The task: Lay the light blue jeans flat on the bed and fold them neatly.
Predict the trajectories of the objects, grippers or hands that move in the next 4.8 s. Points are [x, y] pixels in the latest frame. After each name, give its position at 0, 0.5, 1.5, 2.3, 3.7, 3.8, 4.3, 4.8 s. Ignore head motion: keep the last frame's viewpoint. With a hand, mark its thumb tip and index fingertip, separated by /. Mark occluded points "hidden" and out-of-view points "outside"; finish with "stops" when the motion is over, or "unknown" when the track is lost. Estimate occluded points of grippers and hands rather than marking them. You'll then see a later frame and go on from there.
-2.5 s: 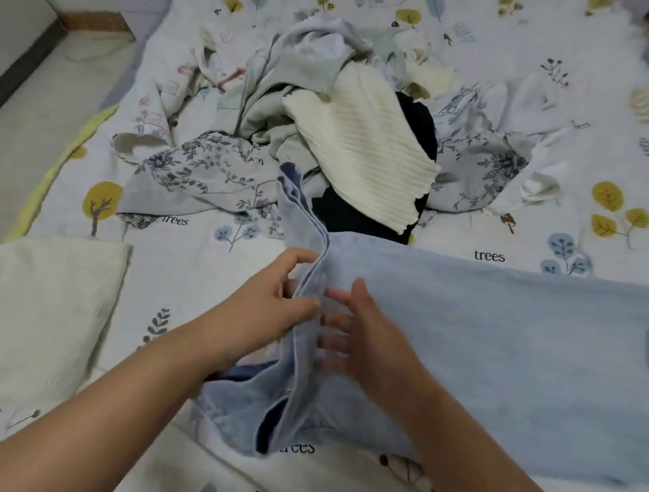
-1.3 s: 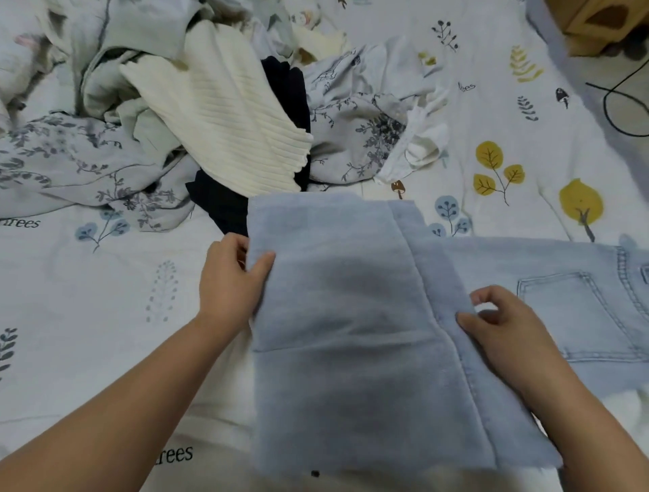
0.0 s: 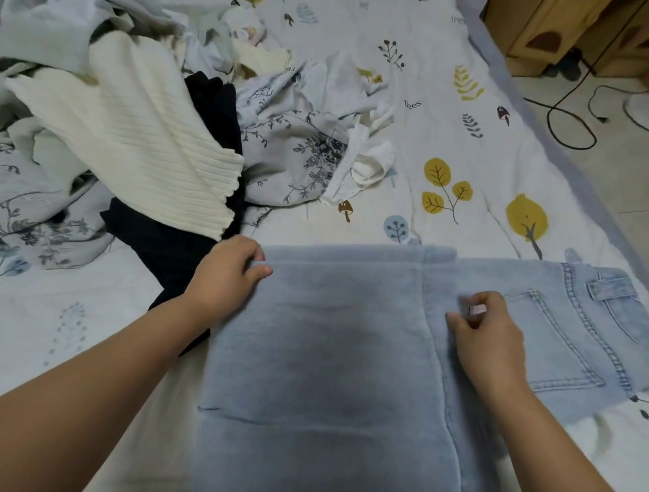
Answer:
light blue jeans: [390, 355] [384, 355] [370, 385] [381, 362] [375, 360] [379, 362] [437, 376] [349, 380]
left hand: [268, 266]/[260, 270] [270, 251]/[259, 259] [235, 254]/[227, 262] [292, 317]/[284, 270] [449, 339]/[428, 288] [451, 339]/[430, 288] [422, 281]/[416, 273] [332, 334]/[291, 298]
right hand: [451, 306]/[464, 302] [441, 274]/[445, 289] outside [404, 343]/[420, 318] [590, 374]/[588, 386] [580, 361]/[575, 369] [558, 344]/[619, 367] [334, 456]/[328, 418]

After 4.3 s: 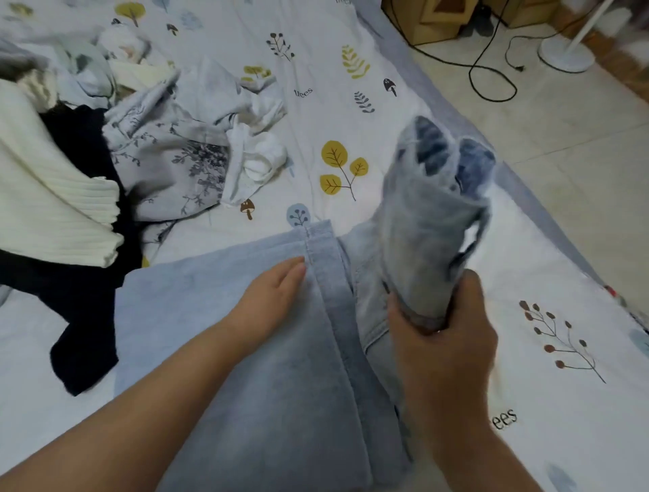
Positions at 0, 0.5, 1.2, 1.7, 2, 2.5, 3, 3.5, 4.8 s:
light blue jeans: [309, 345] [283, 356] [281, 365] [294, 359] [300, 360] [302, 355] [224, 330] [32, 377] outside
left hand: [302, 261]/[306, 255] [225, 329]/[193, 305] [270, 324]/[258, 280] [246, 351]/[233, 303] [152, 357]/[104, 375] [121, 380]/[122, 362] outside unknown
right hand: [384, 293]/[425, 301] [236, 441]/[239, 408] [288, 314]/[313, 271] [286, 349]/[312, 310] [333, 314]/[363, 301] [326, 328]/[340, 323] [90, 287]/[125, 273] outside outside

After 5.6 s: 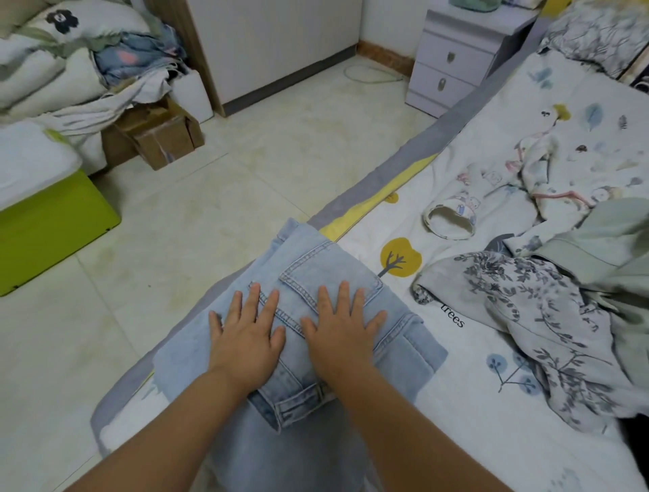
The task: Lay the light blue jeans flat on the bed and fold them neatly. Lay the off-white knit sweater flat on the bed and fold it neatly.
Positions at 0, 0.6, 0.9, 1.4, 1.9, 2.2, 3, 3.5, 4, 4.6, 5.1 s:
light blue jeans: [299, 345] [295, 296] stops
left hand: [286, 316]/[273, 283] [423, 309]/[430, 326] [581, 333]/[584, 340] outside outside outside unknown
right hand: [306, 310]/[324, 279] [488, 390]/[482, 399] outside outside outside unknown

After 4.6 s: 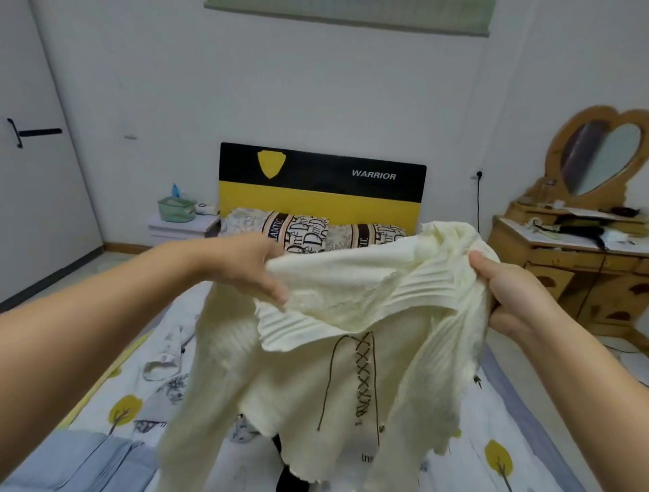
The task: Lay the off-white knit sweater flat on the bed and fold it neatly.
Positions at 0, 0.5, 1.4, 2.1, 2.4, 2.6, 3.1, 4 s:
off-white knit sweater: [345, 350] [336, 385] [306, 415] outside outside [408, 488] [440, 476] outside
left hand: [289, 299]/[280, 284] [279, 285]/[277, 295] [209, 278]/[210, 292] [345, 348]/[333, 358] [367, 388]/[359, 393] [376, 384]/[371, 384] [410, 364]/[407, 363] [407, 388]/[408, 374]
right hand: [465, 254]/[451, 261] [430, 301]/[428, 317] [532, 355]/[519, 373] [557, 422]/[553, 440] [518, 457]/[512, 461] [508, 449]/[503, 456] [540, 420]/[541, 427] [542, 486]/[555, 481]

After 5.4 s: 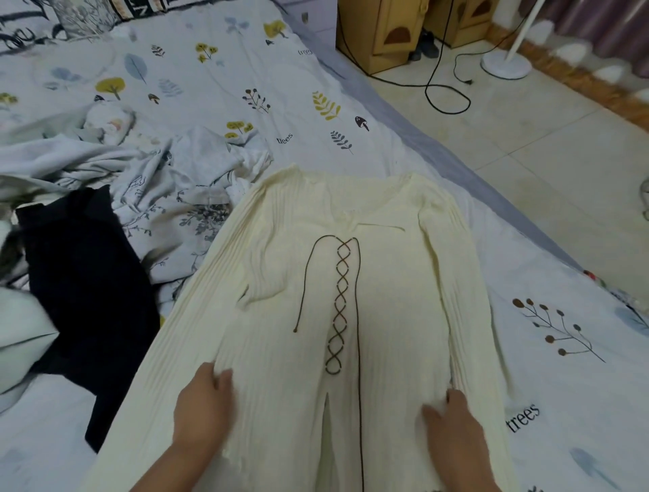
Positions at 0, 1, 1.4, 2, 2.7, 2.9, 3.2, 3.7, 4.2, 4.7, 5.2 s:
off-white knit sweater: [335, 335] [337, 347] [343, 337] [328, 318] [321, 321] [323, 323] [330, 311] [327, 305] [328, 304] [328, 314] [333, 332]
left hand: [222, 366]/[217, 391] [323, 397]/[329, 367] [397, 333]/[410, 329] [319, 337]/[311, 343] [292, 339]/[284, 357] [289, 393]/[289, 387] [271, 378]/[288, 357] [273, 332]/[270, 321] [301, 290]/[304, 280] [339, 310]/[329, 285] [378, 368]/[375, 331]
right hand: [425, 406]/[441, 391] [487, 392]/[486, 366] [503, 372]/[514, 383] [364, 360]/[357, 332] [331, 340]/[330, 340] [406, 257]/[402, 245] [415, 224]/[416, 218] [441, 205]/[464, 186] [427, 223]/[450, 209] [402, 258]/[415, 230] [486, 392]/[483, 370]

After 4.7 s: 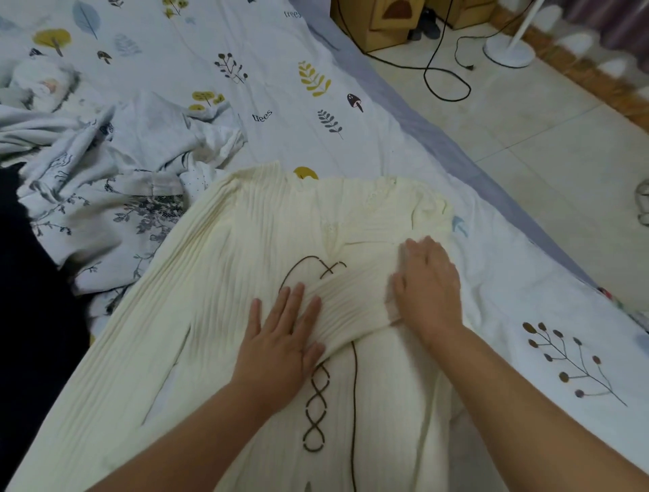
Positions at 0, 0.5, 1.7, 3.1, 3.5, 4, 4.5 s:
off-white knit sweater: [304, 335] [309, 359] [305, 360] [324, 334] [324, 339] [322, 344] [326, 346]
left hand: [318, 332]/[307, 298] [362, 406]/[360, 357] [136, 322]/[134, 327] [216, 229]/[223, 202] [227, 216]/[227, 183] [243, 247]/[250, 242] [332, 332]/[331, 285]
right hand: [397, 270]/[413, 236] [491, 440]/[489, 412] [250, 344]/[248, 332] [348, 413]/[336, 381] [378, 406]/[388, 406] [442, 435]/[425, 409] [371, 364]/[388, 337]

